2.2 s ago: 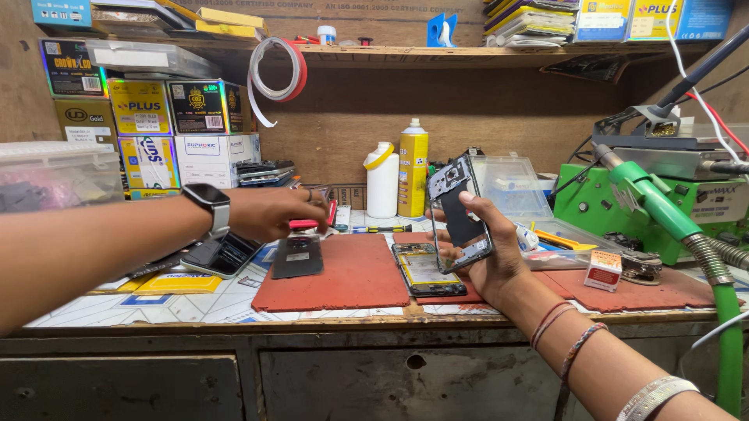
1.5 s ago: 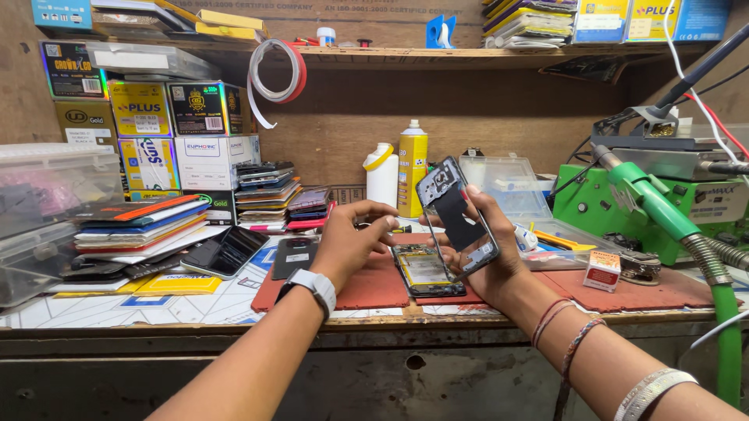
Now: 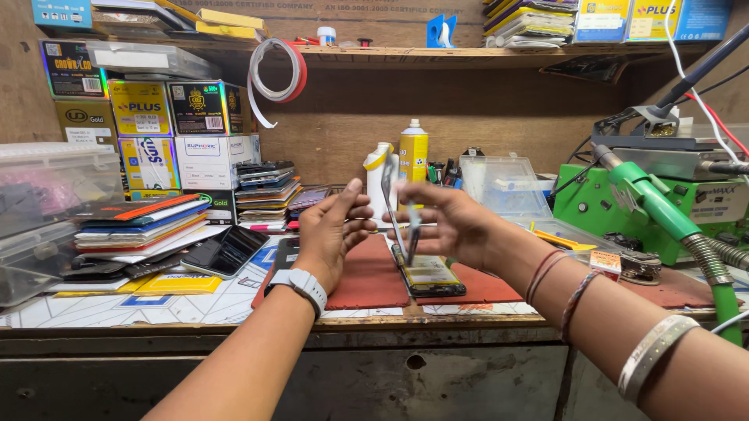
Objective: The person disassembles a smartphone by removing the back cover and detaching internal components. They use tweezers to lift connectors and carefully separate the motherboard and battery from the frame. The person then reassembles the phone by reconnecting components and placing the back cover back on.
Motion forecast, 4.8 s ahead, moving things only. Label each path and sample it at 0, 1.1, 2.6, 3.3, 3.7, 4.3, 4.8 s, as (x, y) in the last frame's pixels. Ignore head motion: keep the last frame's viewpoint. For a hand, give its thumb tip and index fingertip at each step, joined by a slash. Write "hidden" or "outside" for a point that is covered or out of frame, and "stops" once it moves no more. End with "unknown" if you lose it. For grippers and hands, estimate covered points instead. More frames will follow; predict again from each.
black phone mid-frame: (400, 210) (396, 221) (354, 228) (394, 238) (395, 238) (393, 238) (401, 238)
left hand: (355, 186)/(366, 202) (360, 211)/(364, 212) (366, 225)/(372, 230) (390, 242)/(392, 244) (393, 245)/(397, 239) stops
right hand: (405, 187)/(395, 196) (435, 204)/(421, 219) (394, 250)/(392, 241) (407, 243)/(413, 233) (404, 247)/(411, 237) (405, 246)/(408, 231) (411, 245)/(416, 225)

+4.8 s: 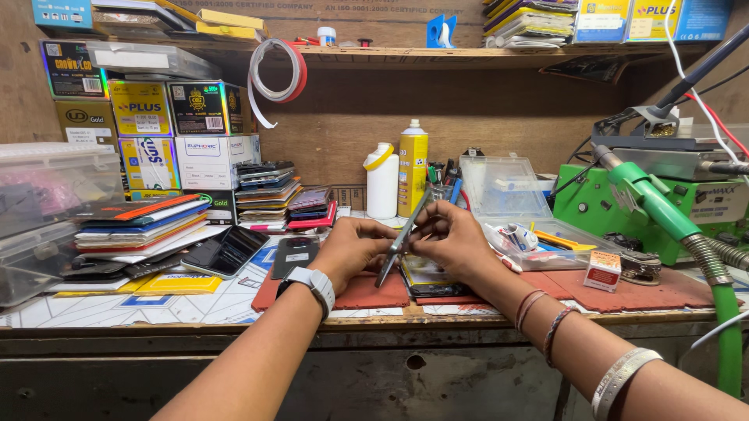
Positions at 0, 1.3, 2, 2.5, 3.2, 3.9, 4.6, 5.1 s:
black phone mid-frame: (403, 237) (398, 237) (396, 233) (398, 232) (397, 232) (402, 225) (422, 241) (424, 243)
left hand: (395, 244)/(400, 239) (400, 242)/(395, 236) (393, 244)/(391, 237) (398, 246)/(394, 239) (398, 245)/(401, 234) (399, 239)/(398, 225) stops
right hand: (413, 245)/(418, 225) (411, 246)/(425, 225) (412, 243)/(422, 219) (406, 247)/(416, 222) (407, 247)/(412, 216) (412, 229)/(417, 214) stops

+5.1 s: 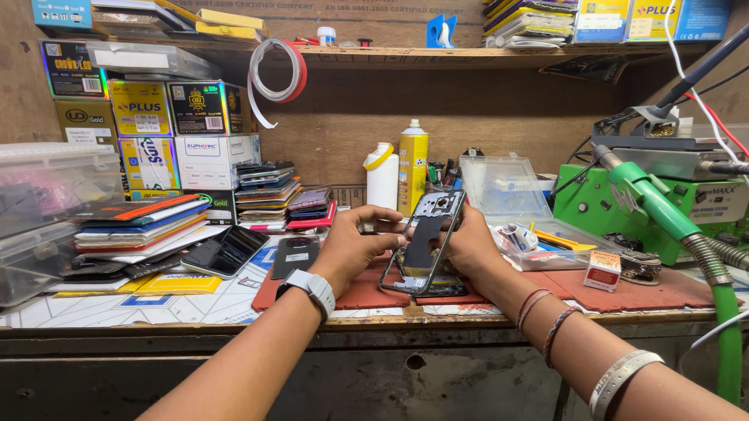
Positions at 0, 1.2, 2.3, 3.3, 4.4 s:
black phone mid-frame: (424, 242) (422, 239) (424, 241) (419, 247) (423, 262)
left hand: (401, 243)/(400, 222) (398, 234)/(401, 224) (400, 235)/(403, 232) (403, 240)/(398, 243) (396, 239)/(401, 243)
right hand: (413, 232)/(427, 217) (421, 233)/(428, 221) (433, 245)/(421, 226) (423, 207)/(423, 204) (412, 255)/(407, 249)

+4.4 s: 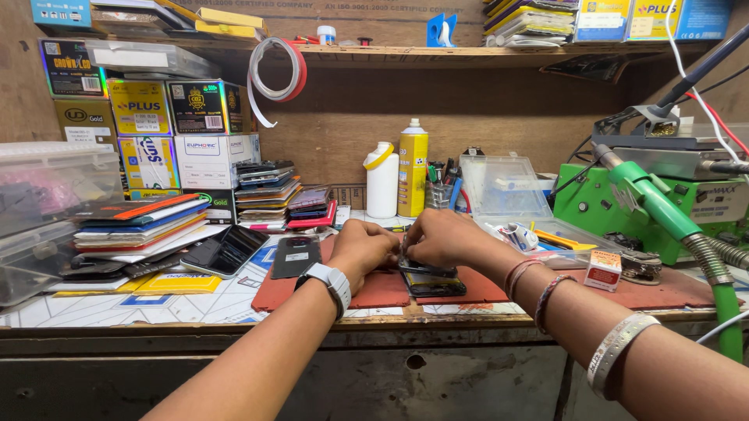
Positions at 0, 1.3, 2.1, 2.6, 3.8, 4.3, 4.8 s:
black phone mid-frame: (424, 262) (410, 221) (419, 270) (427, 272) stops
left hand: (397, 239)/(401, 243) (383, 223)/(381, 222) (396, 238)/(389, 245) (400, 235)/(387, 252) (389, 236)/(398, 238) (402, 247)/(401, 248) (398, 250)/(400, 249)
right hand: (413, 255)/(407, 249) (428, 202)/(423, 199) (408, 260)/(400, 247) (412, 259)/(405, 251) (406, 249)/(416, 256) (409, 250)/(413, 256) (409, 259)/(409, 259)

